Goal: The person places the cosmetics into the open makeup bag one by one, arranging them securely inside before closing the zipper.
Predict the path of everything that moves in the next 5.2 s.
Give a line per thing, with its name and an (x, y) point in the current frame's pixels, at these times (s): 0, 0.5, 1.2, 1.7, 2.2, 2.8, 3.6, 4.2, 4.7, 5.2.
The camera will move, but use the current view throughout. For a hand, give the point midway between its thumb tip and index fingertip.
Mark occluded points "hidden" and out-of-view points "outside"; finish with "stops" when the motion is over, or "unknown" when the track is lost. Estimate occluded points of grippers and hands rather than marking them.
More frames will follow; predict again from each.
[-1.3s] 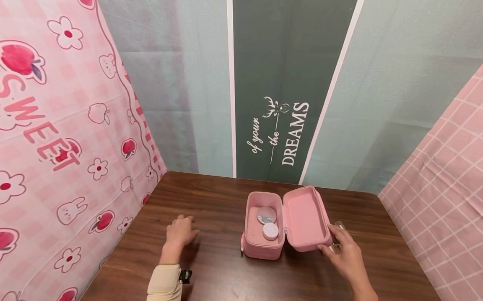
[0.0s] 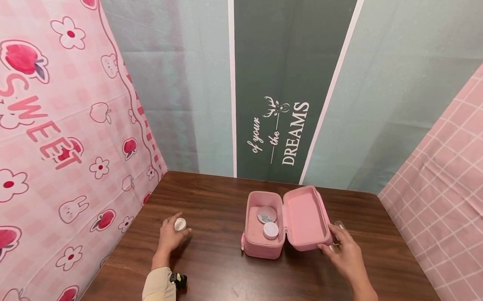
small round cream-colored jar: (180, 224) (179, 225) (179, 224) (178, 224) (182, 220) (189, 225) (199, 223) (207, 223) (217, 224) (225, 223)
left hand: (187, 224) (182, 225) (181, 228) (180, 229) (186, 224) (192, 231) (202, 229) (210, 231) (220, 232) (228, 231)

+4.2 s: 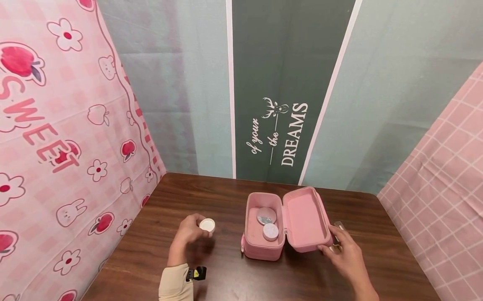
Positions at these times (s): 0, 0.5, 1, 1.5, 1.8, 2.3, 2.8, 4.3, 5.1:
small round cream-colored jar: (207, 225) (216, 226) (224, 226) (230, 222) (235, 219) (243, 218) (252, 218) (270, 232) (272, 240)
left hand: (210, 233) (219, 233) (228, 232) (235, 227) (240, 226) (249, 223) (257, 223) (271, 234) (275, 241)

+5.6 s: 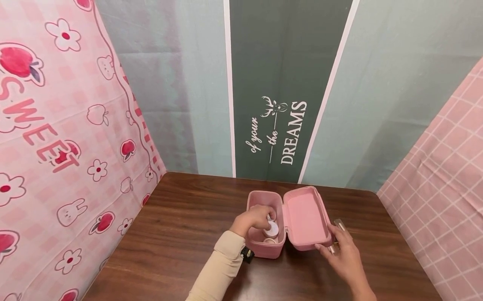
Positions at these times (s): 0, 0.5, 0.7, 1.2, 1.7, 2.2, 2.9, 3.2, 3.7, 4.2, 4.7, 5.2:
left hand: (276, 227) (259, 203) (254, 204) (253, 207) (248, 217) (247, 227) (233, 216) (237, 213) (238, 215) (237, 218) (238, 229) (239, 235)
right hand: (329, 238) (328, 248) (326, 249) (329, 241) (329, 227) (321, 214) (306, 245) (291, 255) (289, 253) (290, 251) (297, 238) (297, 230)

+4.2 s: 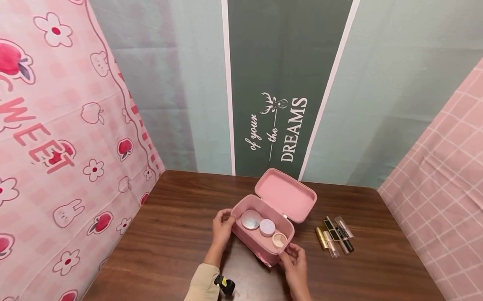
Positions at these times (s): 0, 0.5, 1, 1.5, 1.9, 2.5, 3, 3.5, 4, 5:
left hand: (237, 217) (238, 228) (239, 234) (235, 217) (237, 215) (238, 226) (242, 237) (242, 238) (223, 208) (221, 205)
right hand: (291, 250) (298, 236) (298, 229) (301, 233) (298, 236) (303, 227) (303, 220) (303, 222) (293, 236) (296, 233)

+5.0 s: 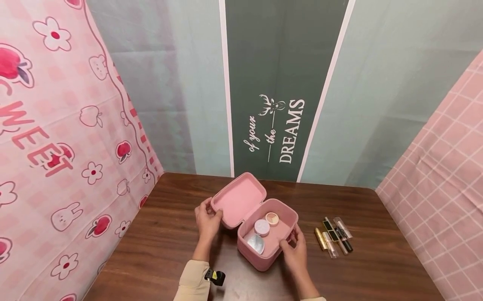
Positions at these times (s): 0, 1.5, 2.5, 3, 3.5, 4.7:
clear pink lip gloss tube: (330, 245) (330, 245) (330, 245) (329, 243) (328, 242) (315, 231)
left hand: (220, 207) (223, 234) stops
right hand: (295, 233) (306, 232) (340, 248) (340, 253) (339, 254) (329, 243)

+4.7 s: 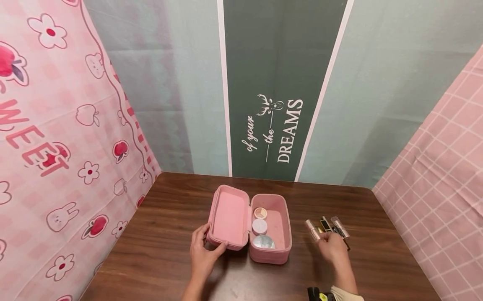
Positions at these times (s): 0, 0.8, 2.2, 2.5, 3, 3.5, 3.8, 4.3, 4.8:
clear pink lip gloss tube: (313, 231) (289, 216) hidden hidden hidden hidden hidden (279, 223) (279, 223)
right hand: (327, 242) (301, 226) (277, 213) (276, 215) (277, 215) (273, 225) (274, 225) (286, 230) (300, 235)

